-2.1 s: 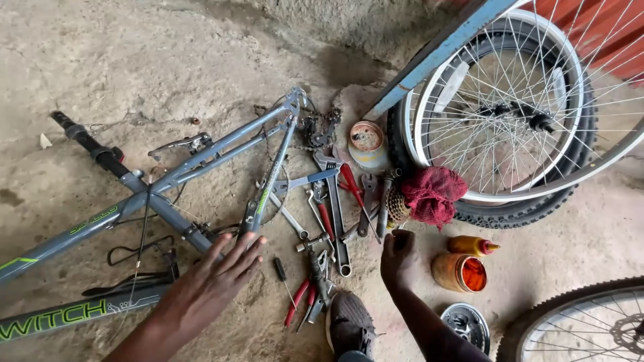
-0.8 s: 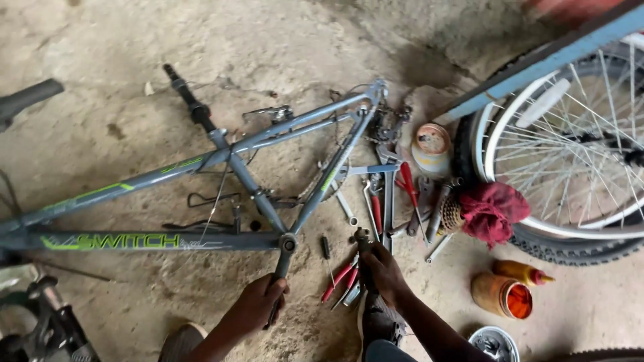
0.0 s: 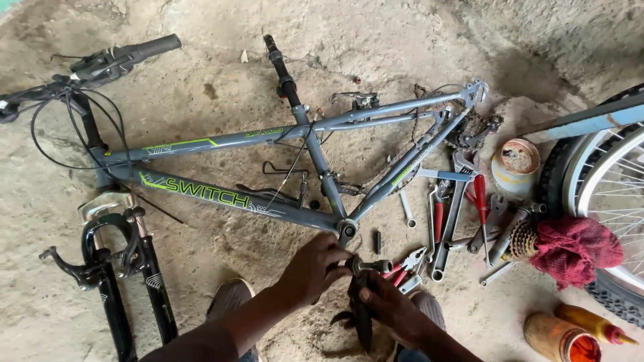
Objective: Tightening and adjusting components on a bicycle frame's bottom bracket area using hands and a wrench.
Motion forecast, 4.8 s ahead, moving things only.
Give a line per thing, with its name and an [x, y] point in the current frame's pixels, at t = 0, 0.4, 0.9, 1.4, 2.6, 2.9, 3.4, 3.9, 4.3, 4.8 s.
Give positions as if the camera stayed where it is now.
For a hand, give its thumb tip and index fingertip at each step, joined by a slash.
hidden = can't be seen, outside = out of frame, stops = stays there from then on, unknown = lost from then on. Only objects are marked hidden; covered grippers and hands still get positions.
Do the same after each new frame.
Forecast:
black crank arm: [332, 263] [323, 280] [320, 283] hidden [319, 294] [324, 284] [328, 275] stops
socket wrench with black wrapped handle: [360, 294] [346, 270] [347, 267] [350, 262] [350, 256] [343, 244] [356, 236] [367, 233] [354, 223] [366, 231]
left hand: [353, 271]/[351, 261] [335, 249]/[338, 243] [342, 246]/[349, 229] [344, 248]/[351, 231] [357, 252]/[349, 224] [345, 234]/[347, 229] [345, 241]/[357, 223] [351, 238]/[351, 220] [352, 244]/[344, 222] [351, 234]/[344, 227]
right hand: [362, 292]/[349, 283] [347, 259]/[344, 248] [351, 259]/[345, 261] [347, 262]/[341, 257] [346, 263]/[344, 260] [337, 271]/[335, 262] [354, 256]/[357, 245] [355, 244]/[363, 221] [368, 246]/[374, 239] [356, 242]/[362, 232]

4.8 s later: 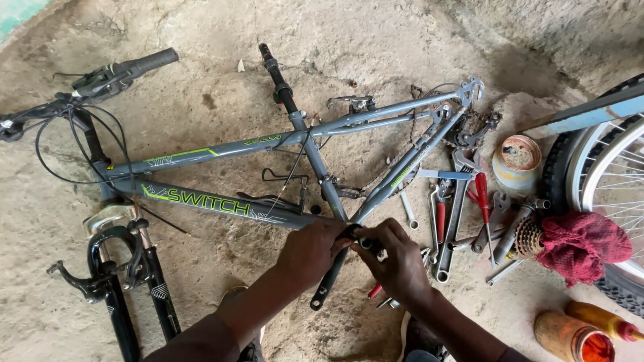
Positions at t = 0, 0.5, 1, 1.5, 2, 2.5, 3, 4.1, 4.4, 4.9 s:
black crank arm: [328, 281] [329, 277] [329, 277] [329, 277] [360, 279] [354, 268] [362, 262] [332, 271] [298, 254] [303, 233]
socket wrench with black wrapped handle: [357, 239] [356, 233] [342, 243] [349, 241] [340, 244] [329, 253] [327, 273] [361, 256] [370, 236] [354, 211]
left hand: [349, 239]/[341, 233] [340, 237]/[342, 216] [344, 247]/[339, 228] [345, 242]/[337, 233] [347, 244]/[343, 252] [338, 262]/[312, 276] [334, 263]/[359, 259] [345, 266]/[343, 280] [272, 248]/[274, 239] [272, 219]/[276, 231]
right hand: [354, 247]/[359, 237] [350, 241]/[356, 229] [372, 237]/[370, 234] [366, 251]/[370, 239] [358, 254]/[365, 257] [361, 265]/[348, 287] [385, 257]/[383, 255] [356, 262]/[368, 255] [381, 233]/[389, 224] [347, 192]/[354, 170]

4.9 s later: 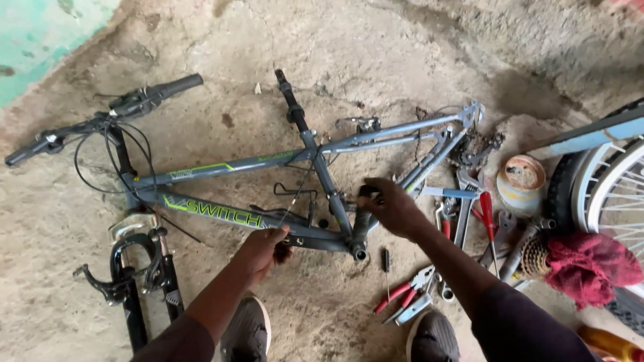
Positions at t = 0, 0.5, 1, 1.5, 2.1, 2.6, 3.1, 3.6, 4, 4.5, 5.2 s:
black crank arm: [314, 242] [310, 238] [312, 239] [310, 238] [325, 236] stops
socket wrench with black wrapped handle: [362, 221] [353, 278] [359, 224] [322, 223] [332, 239] [354, 287] [369, 225] [323, 251] [368, 289] [347, 235] [358, 285]
left hand: [285, 229]/[288, 241] [284, 222]/[289, 234] [286, 222]/[288, 228] [288, 224]/[287, 221] [298, 239]/[319, 220] [332, 296]/[335, 295] [315, 236]/[313, 221] [306, 264]/[299, 245] [331, 303]/[333, 311] [326, 217]/[317, 199] [337, 326]/[339, 315]
right hand: [355, 203]/[363, 183] [335, 335]/[333, 312] [373, 210]/[366, 210] [328, 259]/[336, 231] [396, 224]/[388, 221] [361, 287]/[343, 305] [368, 207]/[369, 186] [421, 231]/[410, 234] [380, 285]/[362, 306] [324, 221]/[325, 192] [352, 291]/[347, 295]

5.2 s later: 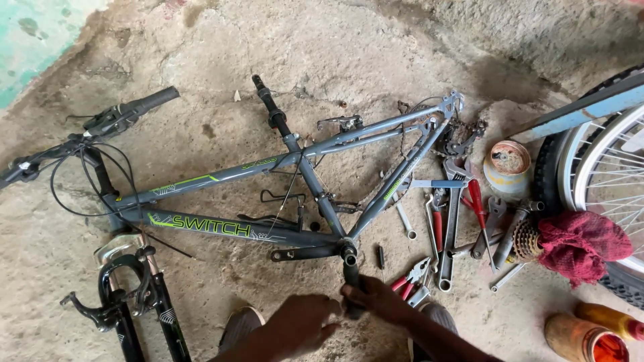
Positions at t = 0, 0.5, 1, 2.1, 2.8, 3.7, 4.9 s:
black crank arm: [305, 253] [320, 249] [282, 255] stops
socket wrench with black wrapped handle: [352, 285] [353, 260] [423, 265] stops
left hand: [333, 328]/[334, 317] [314, 255]/[315, 243] [334, 246]/[338, 242] [337, 243]/[335, 237] [343, 246]/[337, 239] [337, 249]/[328, 247] [347, 249]/[348, 229]
right hand: [346, 291]/[342, 295] [338, 258]/[341, 251] [402, 261]/[405, 261] [408, 258]/[431, 238] [377, 266]/[379, 257] [381, 272]/[381, 270] [379, 275]/[379, 271]

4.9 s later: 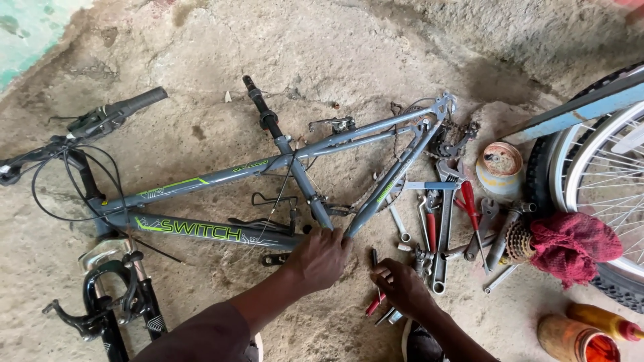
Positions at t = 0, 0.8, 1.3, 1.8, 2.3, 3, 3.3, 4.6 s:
black crank arm: [277, 259] [277, 259] [277, 259] [277, 259] [317, 253] [315, 256] [316, 256] [329, 265]
left hand: [343, 253]/[344, 233] [340, 254]/[333, 242] [345, 255]/[323, 252] [349, 258]/[332, 242] [322, 265]/[308, 237] [317, 266]/[308, 244] [313, 262]/[307, 248] [328, 271]/[323, 285]
right hand: [375, 278]/[376, 275] [371, 281]/[373, 281] [371, 281]/[373, 280] [370, 280]/[372, 278] [341, 256]/[349, 248] [345, 255]/[331, 242] [344, 262]/[339, 249] [413, 270]/[432, 268]

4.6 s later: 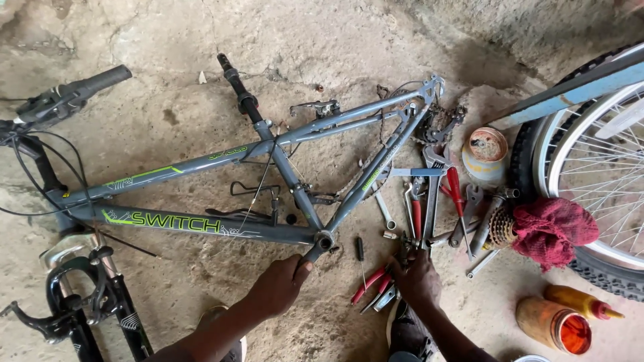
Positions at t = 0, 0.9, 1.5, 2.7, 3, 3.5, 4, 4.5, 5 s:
socket wrench with black wrapped handle: [406, 255] [348, 271] [337, 278] [320, 256] [315, 254] [321, 253] stops
small silver socket: [389, 235] [318, 285] hidden hidden hidden hidden hidden hidden hidden
left hand: [308, 265]/[303, 278] [321, 273]/[328, 259] [323, 274]/[331, 285] [315, 255]/[314, 247] [315, 259]/[313, 248] [313, 258]/[314, 243] [317, 254]/[317, 246] [313, 259]/[313, 232] [313, 259]/[316, 235]
right hand: [394, 259]/[412, 257] [345, 280]/[347, 263] [326, 284]/[322, 256] [313, 265]/[318, 253] [308, 262]/[312, 248] [313, 268]/[319, 245] [314, 258]/[314, 249] [320, 260]/[321, 245] [323, 259]/[317, 243]

